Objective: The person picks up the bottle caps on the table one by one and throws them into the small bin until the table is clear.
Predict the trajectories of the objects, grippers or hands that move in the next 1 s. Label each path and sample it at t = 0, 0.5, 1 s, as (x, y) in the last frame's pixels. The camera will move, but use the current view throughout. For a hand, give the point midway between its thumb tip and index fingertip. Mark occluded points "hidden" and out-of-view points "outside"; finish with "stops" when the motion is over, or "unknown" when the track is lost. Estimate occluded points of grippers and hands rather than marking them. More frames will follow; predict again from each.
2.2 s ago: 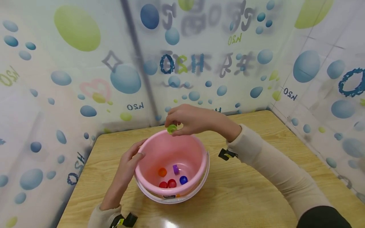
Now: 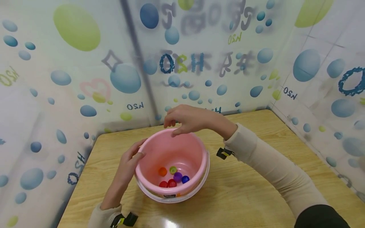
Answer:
right hand: (165, 133) (171, 132) (187, 128)

